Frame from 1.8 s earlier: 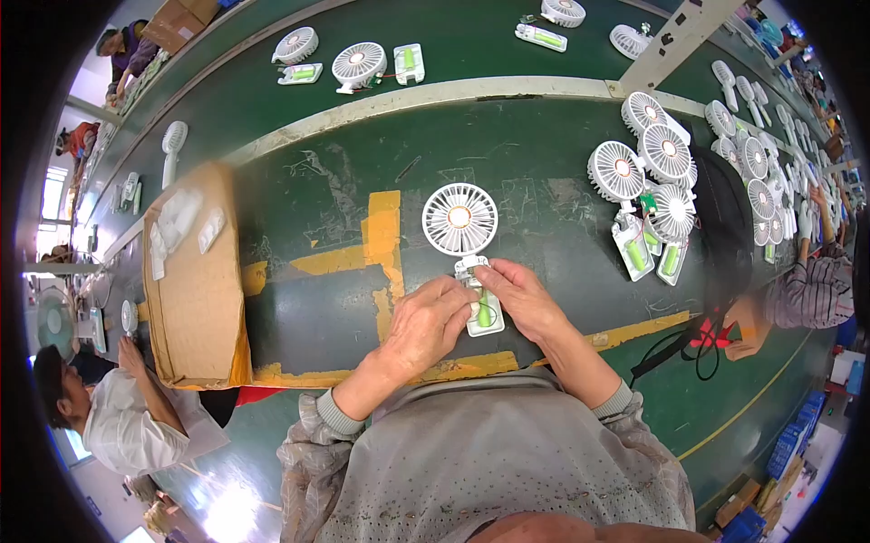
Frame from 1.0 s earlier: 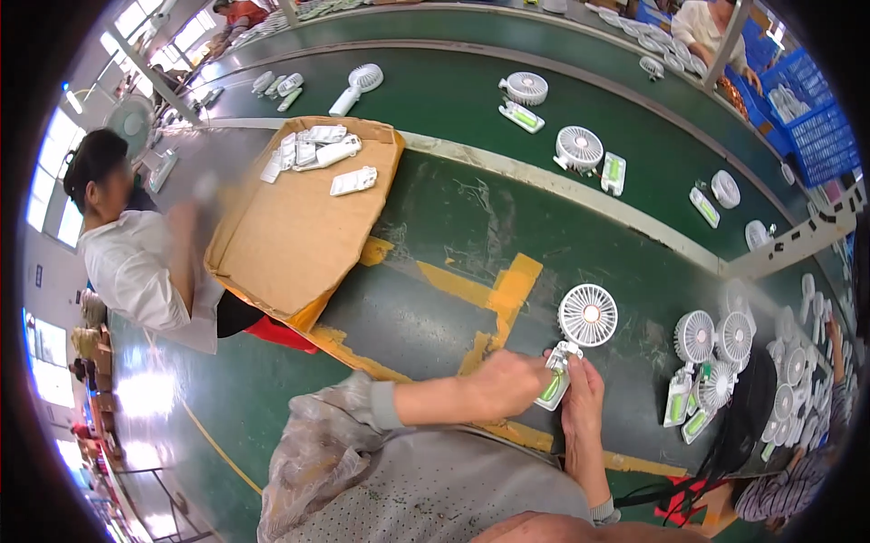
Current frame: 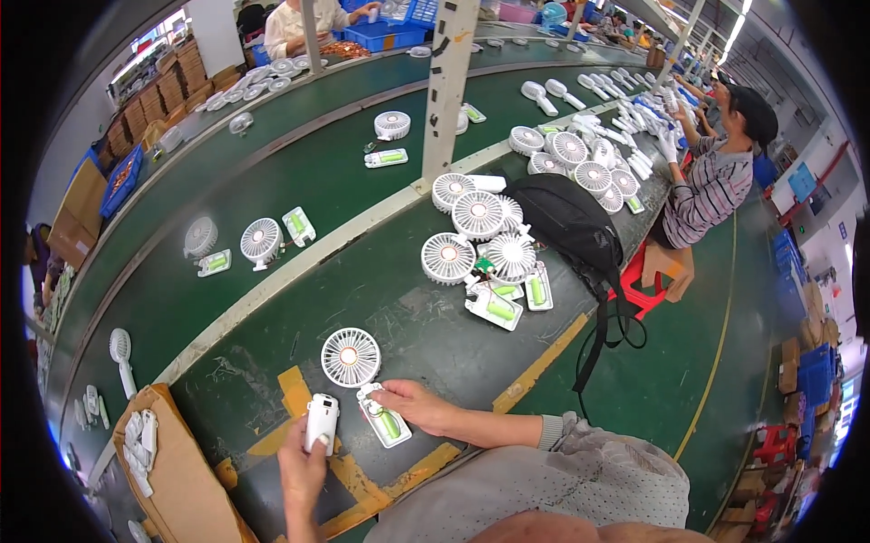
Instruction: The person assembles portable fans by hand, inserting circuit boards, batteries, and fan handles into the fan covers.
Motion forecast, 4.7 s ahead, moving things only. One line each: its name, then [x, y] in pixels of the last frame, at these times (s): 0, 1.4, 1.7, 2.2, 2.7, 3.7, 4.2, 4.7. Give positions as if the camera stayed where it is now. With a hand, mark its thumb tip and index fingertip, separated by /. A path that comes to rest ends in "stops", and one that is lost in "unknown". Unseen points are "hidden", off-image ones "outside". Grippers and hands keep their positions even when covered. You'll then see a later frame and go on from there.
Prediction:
white portable fan: [362, 380] [348, 371] [347, 372] [347, 372] [346, 375] [344, 382] [351, 383] [363, 385]
white handle cover: [321, 422] [367, 416] [368, 416] [368, 416] [369, 418] [367, 422] [372, 425] [382, 428]
left hand: [320, 447]/[303, 419] [397, 447]/[350, 419] [400, 448]/[352, 421] [401, 447]/[354, 420] [401, 450]/[362, 424] [408, 452]/[363, 418] [398, 437]/[388, 435] [412, 442]/[396, 439]
right hand: [372, 393]/[364, 401] [399, 421]/[361, 398] [397, 423]/[360, 398] [395, 423]/[361, 398] [393, 426]/[362, 399] [385, 417]/[365, 400] [385, 407]/[367, 399] [389, 414]/[373, 395]

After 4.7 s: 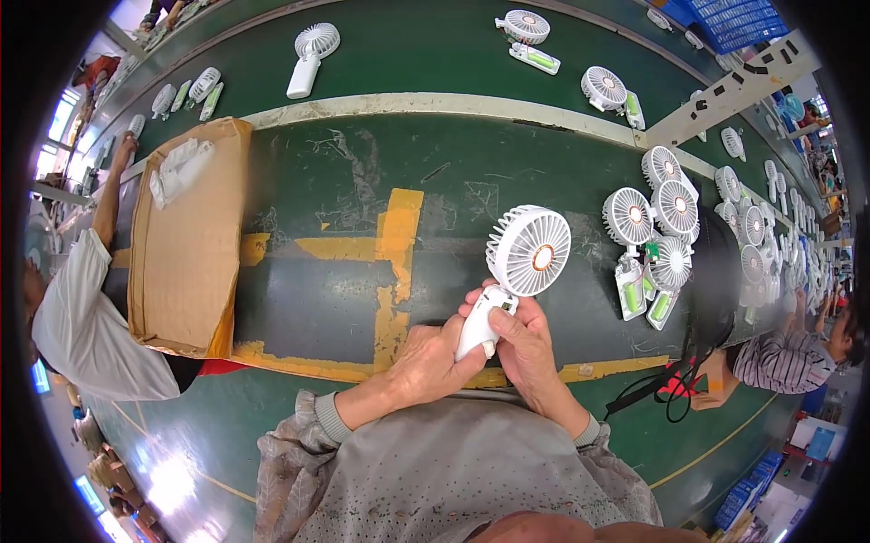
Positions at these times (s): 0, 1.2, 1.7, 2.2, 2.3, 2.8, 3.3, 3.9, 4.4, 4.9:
white portable fan: [514, 271] [437, 20] [479, 30] stops
white handle cover: [484, 323] [426, 39] [468, 51] stops
white portable fan: [527, 37] [527, 37] [575, 17] [510, 183] [513, 216] [481, 236] [506, 296] [497, 286] [495, 267] [497, 267]
left hand: [481, 349]/[463, 332] [428, 77]/[406, 48] [431, 84]/[414, 63] [458, 189]/[450, 142] [463, 214]/[455, 160] [430, 213]/[428, 191] [457, 279]/[461, 237] [465, 267]/[458, 244] [464, 308]/[472, 284] [453, 296]/[456, 289]
right hand: [494, 312]/[486, 279] [556, 96]/[569, 83] [524, 75]/[535, 82] [460, 289]/[468, 262] [469, 308]/[476, 282] [498, 299]/[505, 288] [491, 293]/[477, 300] [481, 313]/[468, 308] [481, 292]/[467, 294] [500, 282]/[471, 287]

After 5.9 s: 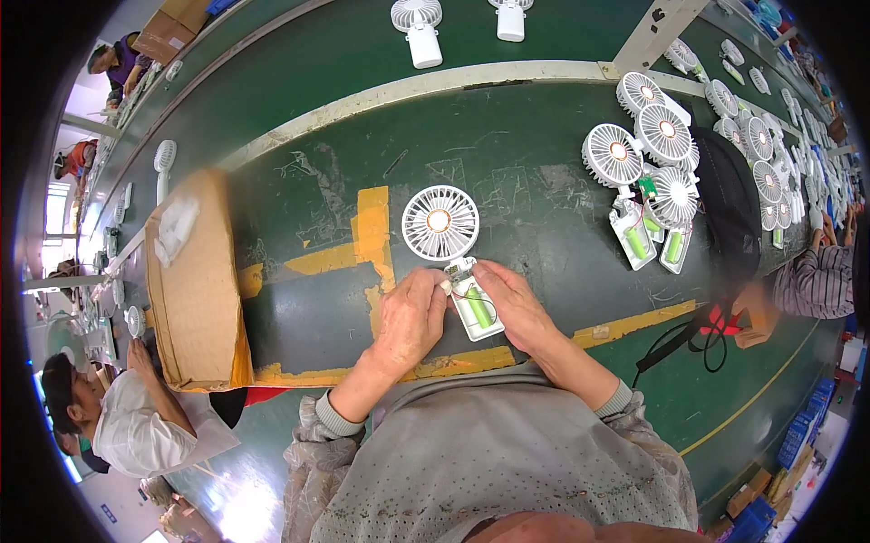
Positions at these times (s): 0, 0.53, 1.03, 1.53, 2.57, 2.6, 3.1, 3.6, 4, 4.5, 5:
white portable fan: [450, 247] [447, 250] [446, 251] [444, 248] [471, 238] [471, 237] [471, 240] [470, 241] [460, 232] [449, 237] [440, 238]
white handle cover: hidden hidden hidden hidden [171, 232] [171, 232] [202, 219] [216, 227] [211, 225] [422, 296] [442, 294]
left hand: [439, 287]/[440, 284] [441, 301]/[456, 273] [451, 312]/[460, 277] [444, 292]/[453, 270] [298, 238]/[295, 232] [252, 227]/[246, 216] [210, 246]/[198, 227] [229, 222]/[214, 229] [218, 238]/[206, 238] [436, 326]/[398, 277] [451, 323]/[412, 275]
right hand: [478, 266]/[456, 270] [469, 283]/[454, 272] [461, 297]/[458, 274] [462, 269]/[455, 282] [481, 258]/[466, 257] [479, 258]/[464, 258] [479, 261]/[468, 260] [480, 261]/[467, 260] [466, 257]/[451, 256] [464, 274]/[444, 258] [459, 300]/[433, 260]

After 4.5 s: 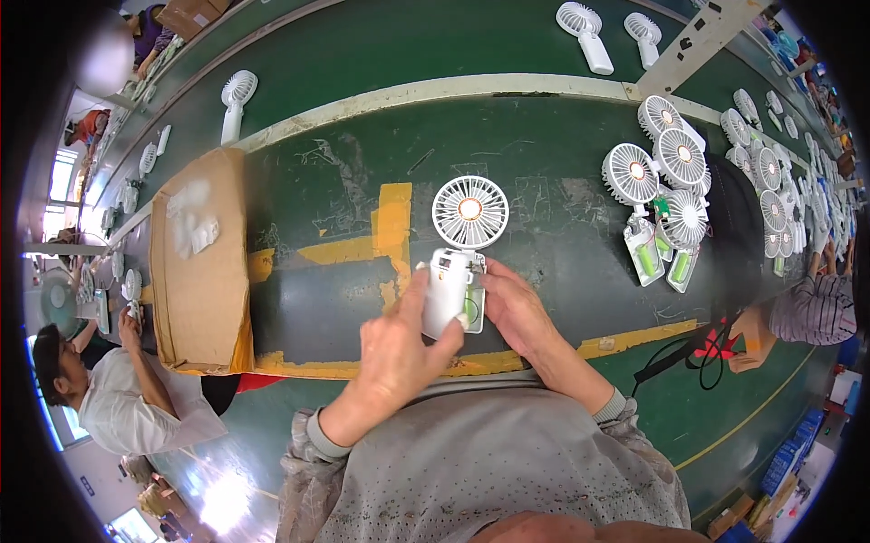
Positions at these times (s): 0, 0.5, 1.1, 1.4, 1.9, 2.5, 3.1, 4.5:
white portable fan: [469, 238] [531, 224] [511, 226] [493, 236] [425, 257] [424, 241] [413, 223] [364, 17]
white handle cover: [444, 292] [473, 290] [470, 292] [471, 296] [458, 305] [452, 297] [439, 290] [351, 42]
left hand: [451, 324]/[417, 272] [465, 322]/[430, 271] [464, 328]/[431, 281] [470, 328]/[439, 283] [482, 328]/[462, 309] [484, 324]/[462, 306] [477, 308]/[475, 316] [404, 60]/[381, 41]
right hand: [482, 274]/[462, 258] [476, 299]/[451, 258] [464, 298]/[449, 260] [464, 284]/[455, 264] [487, 293]/[476, 259] [482, 289]/[476, 264] [479, 279]/[469, 254] [560, 210]/[568, 187]

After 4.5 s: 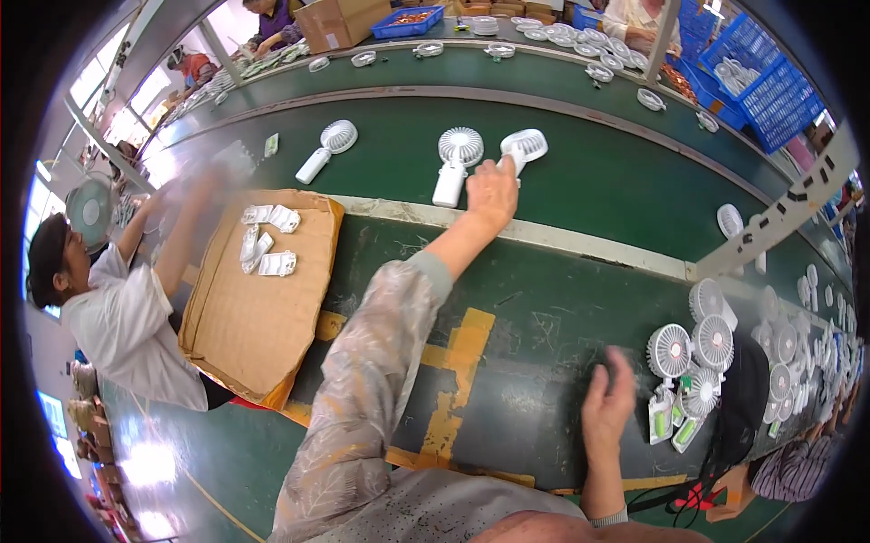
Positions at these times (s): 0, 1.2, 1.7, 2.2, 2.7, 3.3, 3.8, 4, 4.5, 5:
white portable fan: [518, 152] [639, 235] stops
white handle cover: [500, 171] [629, 258] stops
white portable fan: [667, 365] [532, 401] [500, 397] [473, 401] [474, 365] [505, 407] [509, 397] [508, 400] stops
white portable fan: [712, 342] [582, 331] [590, 335] [669, 371] stops
left hand: [521, 191]/[507, 164] [524, 414]/[516, 374] [491, 398]/[490, 372] [463, 410]/[463, 369] [474, 383]/[471, 336] [519, 423]/[535, 359] [518, 395]/[526, 343] [520, 402]/[530, 350] [513, 400]/[522, 348] [520, 401]/[529, 354]
right hand: [608, 372]/[620, 354] [592, 408]/[600, 404] [646, 394]/[648, 395] [680, 393]/[697, 374] [550, 421]/[558, 408] [538, 405]/[524, 414] [515, 445]/[508, 438] [520, 433]/[512, 424] [538, 453]/[519, 446] [515, 442]/[504, 441]

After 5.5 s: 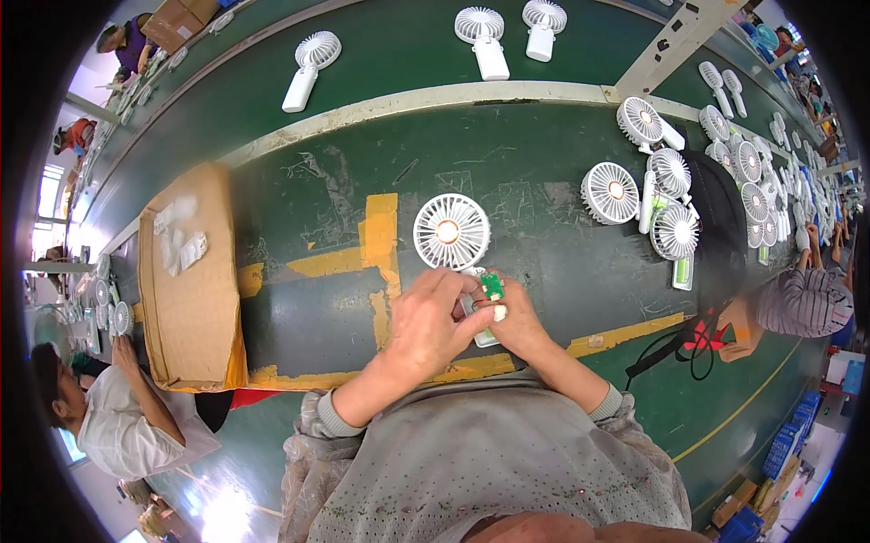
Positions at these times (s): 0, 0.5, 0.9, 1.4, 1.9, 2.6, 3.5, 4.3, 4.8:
left hand: [478, 306]/[464, 289] [465, 293]/[463, 287] [452, 293]/[446, 286] [442, 293]/[441, 289] [443, 295]/[444, 289] [445, 309]/[460, 285] [458, 291]/[461, 287] [441, 302]/[442, 288] [458, 326]/[457, 317]
right hand: [467, 291]/[468, 287] [471, 280]/[463, 286] [472, 277]/[458, 282] [480, 260]/[458, 272] [477, 270]/[459, 278] [468, 293]/[454, 284] [465, 299]/[455, 281] [465, 277]/[453, 283] [470, 274]/[457, 272]

